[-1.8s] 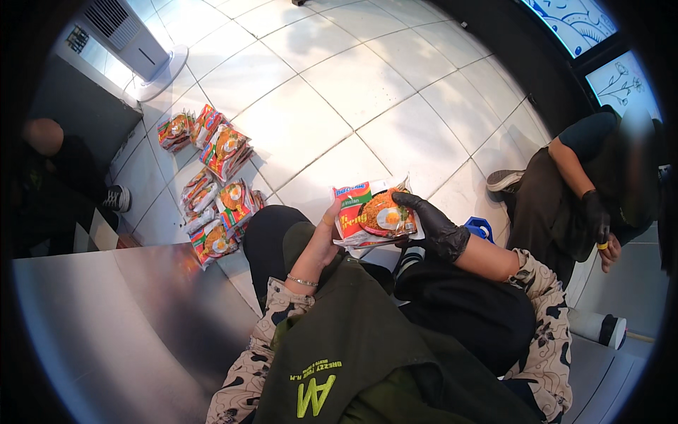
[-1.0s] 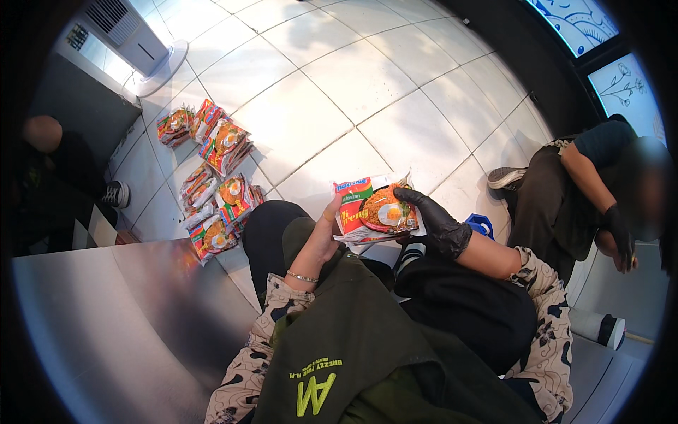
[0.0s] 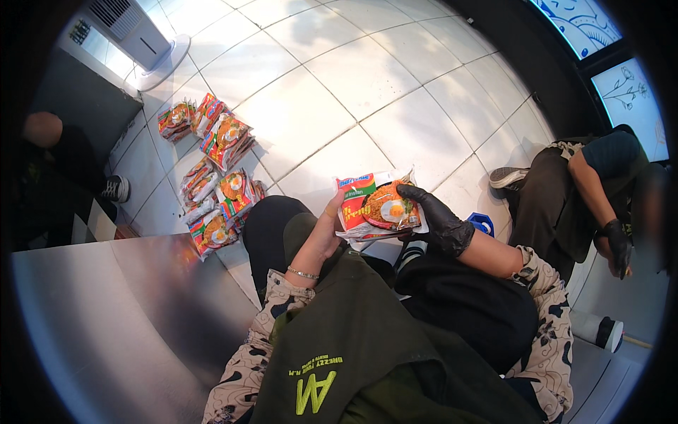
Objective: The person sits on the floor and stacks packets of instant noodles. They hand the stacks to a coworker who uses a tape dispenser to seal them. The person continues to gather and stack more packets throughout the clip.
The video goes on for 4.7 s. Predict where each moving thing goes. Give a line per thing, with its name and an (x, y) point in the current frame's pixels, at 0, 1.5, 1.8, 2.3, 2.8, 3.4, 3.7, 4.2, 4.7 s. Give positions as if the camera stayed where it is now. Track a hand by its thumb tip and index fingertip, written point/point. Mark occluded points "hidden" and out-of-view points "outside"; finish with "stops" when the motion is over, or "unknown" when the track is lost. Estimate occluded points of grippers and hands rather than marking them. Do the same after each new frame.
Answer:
stack of instant noodle packets: (380, 206) (369, 203) (366, 206) (347, 192) (361, 204) (359, 200) (364, 201) (364, 202) (367, 207)
left hand: (339, 187)/(363, 192) (331, 194)/(356, 192) (341, 208)/(361, 197) (320, 195)/(343, 183) (340, 198)/(353, 200) (340, 196)/(347, 199) (345, 197)/(343, 198) (346, 197)/(343, 197) (352, 200)/(344, 199)
right hand: (401, 182)/(386, 195) (393, 185)/(385, 190) (383, 197)/(387, 185) (559, 146)/(545, 121) (600, 207)/(596, 187) (582, 181)/(574, 161) (562, 164)/(553, 144) (524, 157)/(515, 139) (477, 160)/(464, 141)

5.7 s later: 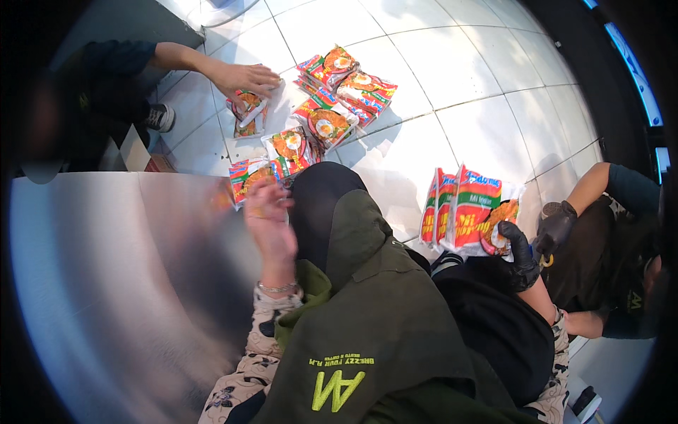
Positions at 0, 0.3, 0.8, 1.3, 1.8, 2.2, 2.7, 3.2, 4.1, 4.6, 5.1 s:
stack of instant noodle packets: (471, 213) (471, 205) (458, 202) (448, 209) (457, 207) (445, 208) (444, 207) (444, 207) (452, 209) stops
left hand: (266, 193)/(272, 179) (238, 191)/(254, 195) (421, 191)/(407, 155) (434, 225)/(429, 174) (426, 224)/(432, 169) (432, 203)/(434, 189) (431, 201)/(435, 189) (431, 203)/(433, 186) (436, 240)/(434, 161) unknown
right hand: (496, 224)/(483, 217) (496, 216)/(482, 209) (480, 209)/(467, 201) (461, 225)/(452, 211) (471, 221)/(460, 205) (458, 219)/(455, 201) (460, 216)/(456, 199) (459, 216)/(454, 200) (457, 244)/(462, 192) (460, 241)/(473, 181) (461, 235)/(461, 196)

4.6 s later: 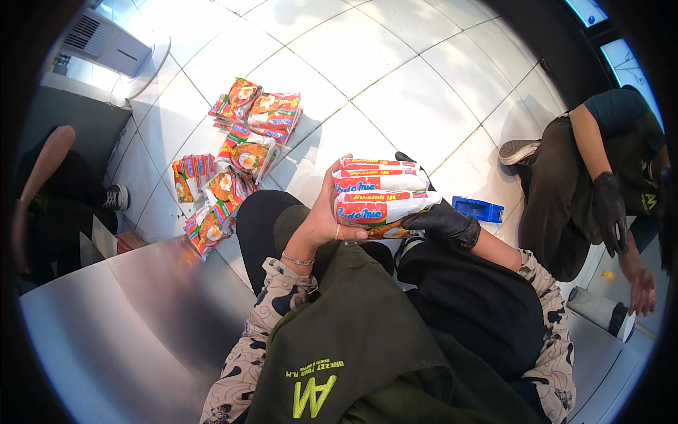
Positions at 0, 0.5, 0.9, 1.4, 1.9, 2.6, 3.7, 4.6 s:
right hand: (398, 224)/(399, 157) (400, 217)/(393, 176) (401, 217)/(390, 185) (401, 211)/(392, 179) (403, 200)/(392, 180) (403, 198)/(395, 184) (404, 190)/(394, 185) (404, 190)/(395, 183)

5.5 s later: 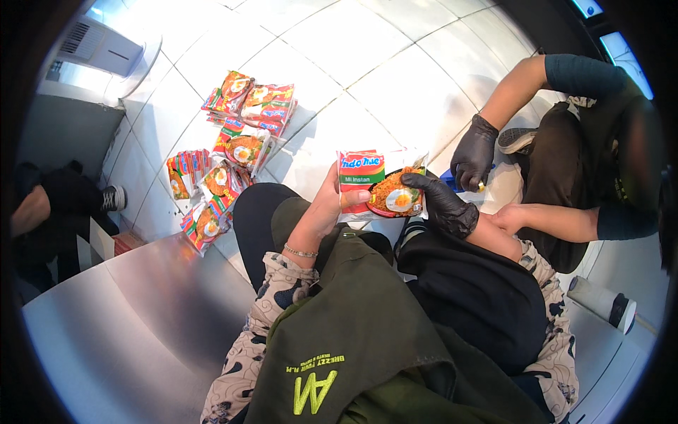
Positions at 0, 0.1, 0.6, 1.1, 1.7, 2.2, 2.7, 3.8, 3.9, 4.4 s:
stack of instant noodle packets: (381, 184) (388, 183) (429, 173) (435, 174) (452, 194) (444, 195) (450, 189) (454, 179) (455, 177) (449, 186)
left hand: (372, 194)/(362, 158) (379, 190)/(370, 157) (421, 167)/(409, 155) (433, 163)/(423, 156) (452, 185)/(438, 177) (445, 184)/(440, 189) (447, 180)/(444, 186) (443, 203)/(435, 149) (439, 206)/(438, 145) (435, 201)/(447, 153)
right hand: (403, 176)/(394, 170) (410, 174)/(399, 170) (447, 175)/(430, 172) (451, 177)/(433, 175) (466, 200)/(453, 197) (460, 198)/(445, 196) (475, 197)/(465, 196) (467, 209)/(457, 214) (460, 216)/(457, 208) (453, 202)/(461, 167)

